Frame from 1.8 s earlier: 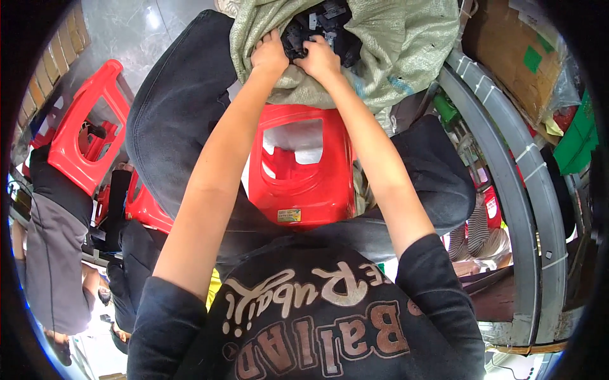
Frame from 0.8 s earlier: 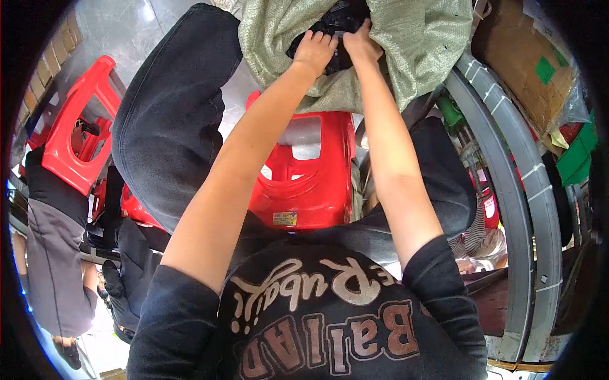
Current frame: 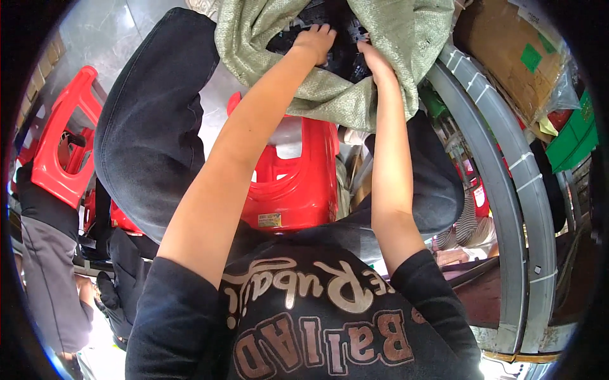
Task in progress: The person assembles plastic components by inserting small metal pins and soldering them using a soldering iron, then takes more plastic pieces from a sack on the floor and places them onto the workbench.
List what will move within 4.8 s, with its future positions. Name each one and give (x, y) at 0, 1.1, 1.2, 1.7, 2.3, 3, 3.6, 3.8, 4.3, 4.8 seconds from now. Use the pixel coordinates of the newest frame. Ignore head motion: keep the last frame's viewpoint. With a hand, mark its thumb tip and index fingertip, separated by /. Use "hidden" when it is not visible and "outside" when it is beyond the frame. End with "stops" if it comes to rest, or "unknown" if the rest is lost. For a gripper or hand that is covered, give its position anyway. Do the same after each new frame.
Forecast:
green woven sack: (343, 62) (349, 25) stops
handful of black plastic parts: (309, 33) outside outside (305, 119) (327, 130) (501, 363) (526, 300) hidden hidden hidden
handful of black plastic parts: hidden (334, 214) (334, 214) (333, 161) (331, 151) (324, 154) (327, 162) (321, 167) (412, 371) hidden
left hand: (324, 58)/(334, 32) (188, 6)/(172, 6) (178, 24)/(165, 17) (289, 164)/(283, 148) (310, 178)/(304, 161) (480, 376)/(500, 369) (527, 326)/(562, 314) unknown
right hand: (357, 43)/(363, 37) (306, 224)/(335, 233) (317, 211)/(348, 214) (341, 154)/(351, 144) (330, 146)/(342, 133) (325, 151)/(337, 134) (331, 157)/(345, 143) (322, 163)/(338, 149) (416, 374)/(432, 372) (519, 362)/(519, 358)

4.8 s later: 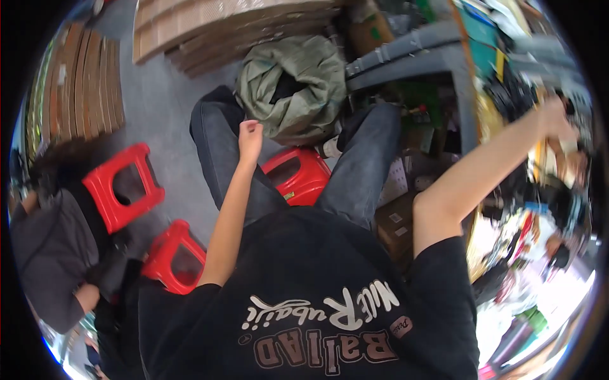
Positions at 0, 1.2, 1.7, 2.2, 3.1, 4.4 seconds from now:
green woven sack: (292, 88) (294, 100) (299, 107) (297, 105) (288, 92) (288, 92)
handful of black plastic parts: hidden hidden hidden (277, 108) (274, 107) (255, 39)
handful of black plastic parts: hidden (278, 102) (278, 109) (319, 104) (306, 105) (338, 112)
left hand: (259, 126)/(255, 123) (264, 113)/(262, 109) (267, 100)/(261, 106) (269, 99)/(264, 107) (276, 105)/(264, 106) (251, 62)/(239, 49)
right hand: (563, 96)/(571, 110) (277, 86)/(281, 91) (278, 85)/(277, 92) (318, 78)/(321, 80) (305, 95)/(306, 97) (347, 133)/(364, 98)

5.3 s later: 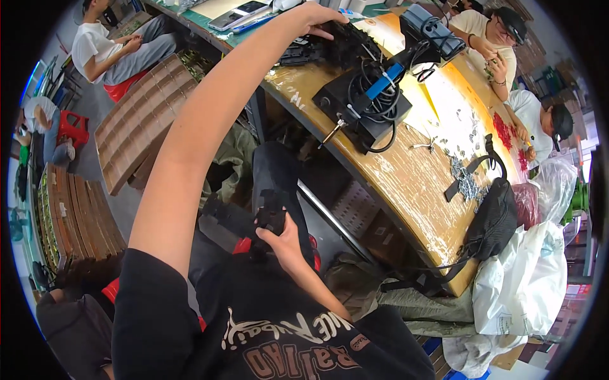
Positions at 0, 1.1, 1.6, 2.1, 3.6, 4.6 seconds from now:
handful of black plastic parts: hidden hidden hidden hidden (231, 194) (211, 183)
handful of black plastic parts: hidden hidden hidden hidden (234, 183) (222, 152)
left hand: (346, 24)/(339, 23) (182, 209)/(185, 207) (225, 204)/(225, 203) (229, 204)/(226, 200) (237, 200)/(234, 203) (213, 187)/(210, 187)
right hand: (258, 230)/(263, 213) outside (231, 180)/(231, 174) (229, 194)/(227, 181) (238, 190)/(240, 178) (224, 167)/(229, 149)

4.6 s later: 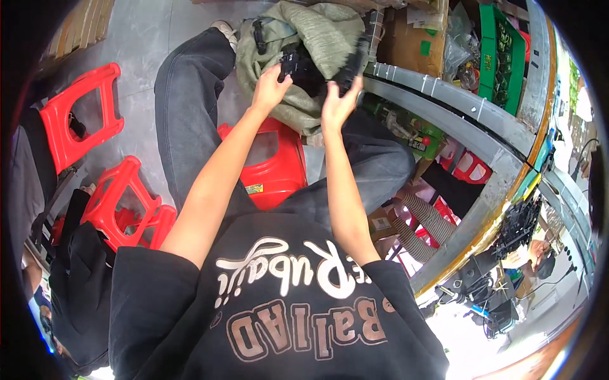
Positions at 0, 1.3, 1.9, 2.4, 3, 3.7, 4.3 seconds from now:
handful of black plastic parts: (290, 66) (539, 263) hidden hidden hidden hidden hidden
handful of black plastic parts: (350, 66) (355, 255) (522, 310) hidden hidden hidden hidden
black plastic part: (259, 36) (259, 36) (259, 36) (259, 36) (259, 36) (264, 34) (253, 23)
left hand: (289, 76)/(284, 69) (548, 263)/(546, 254) (531, 239)/(525, 209) (235, 97)/(246, 94) (245, 91)/(254, 88) (269, 49)/(259, 43) (264, 39)/(251, 38)
right hand: (334, 83)/(360, 74) (331, 256)/(373, 260) (511, 307)/(525, 313) (537, 225)/(548, 217) (442, 48)/(442, 36) (276, 150)/(274, 145) (269, 138)/(267, 135)

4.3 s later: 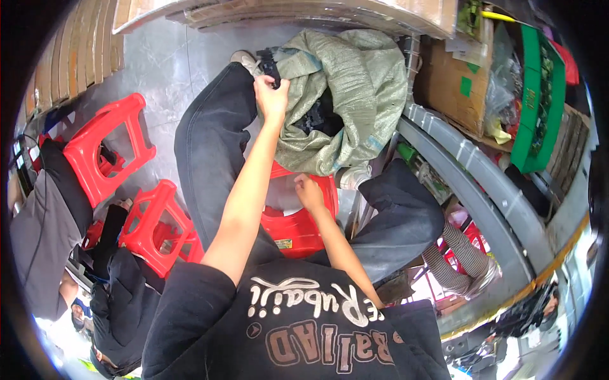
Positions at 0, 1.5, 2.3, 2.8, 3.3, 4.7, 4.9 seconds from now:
right hand: (298, 185)/(296, 181) (399, 353)/(403, 356) (406, 346)/(408, 348) (406, 362)/(409, 361) (392, 360)/(391, 358) (402, 371)/(405, 371) (408, 379)/outside

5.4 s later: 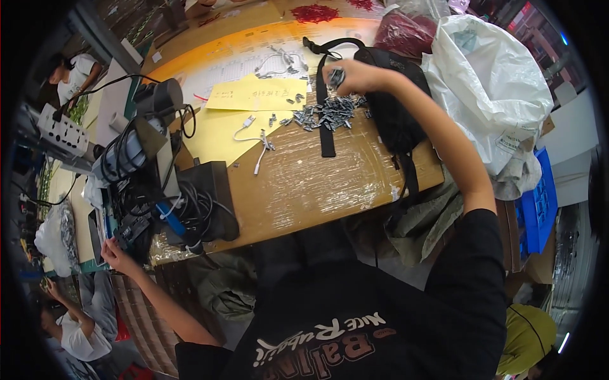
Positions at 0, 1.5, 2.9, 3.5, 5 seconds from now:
black plastic part: hidden hidden (70, 227) (231, 260) (290, 181)
small metal pin: hidden hidden hidden (301, 195) (337, 175)
left hand: (107, 241)/(107, 240) (111, 237)/(112, 235) (66, 224)/(63, 226) (222, 272)/(240, 237) (306, 181)/(292, 174)
right hand: (342, 93)/(329, 85) (318, 123)/(320, 110) (301, 119)/(300, 111) (306, 199)/(301, 189) (341, 179)/(349, 172)

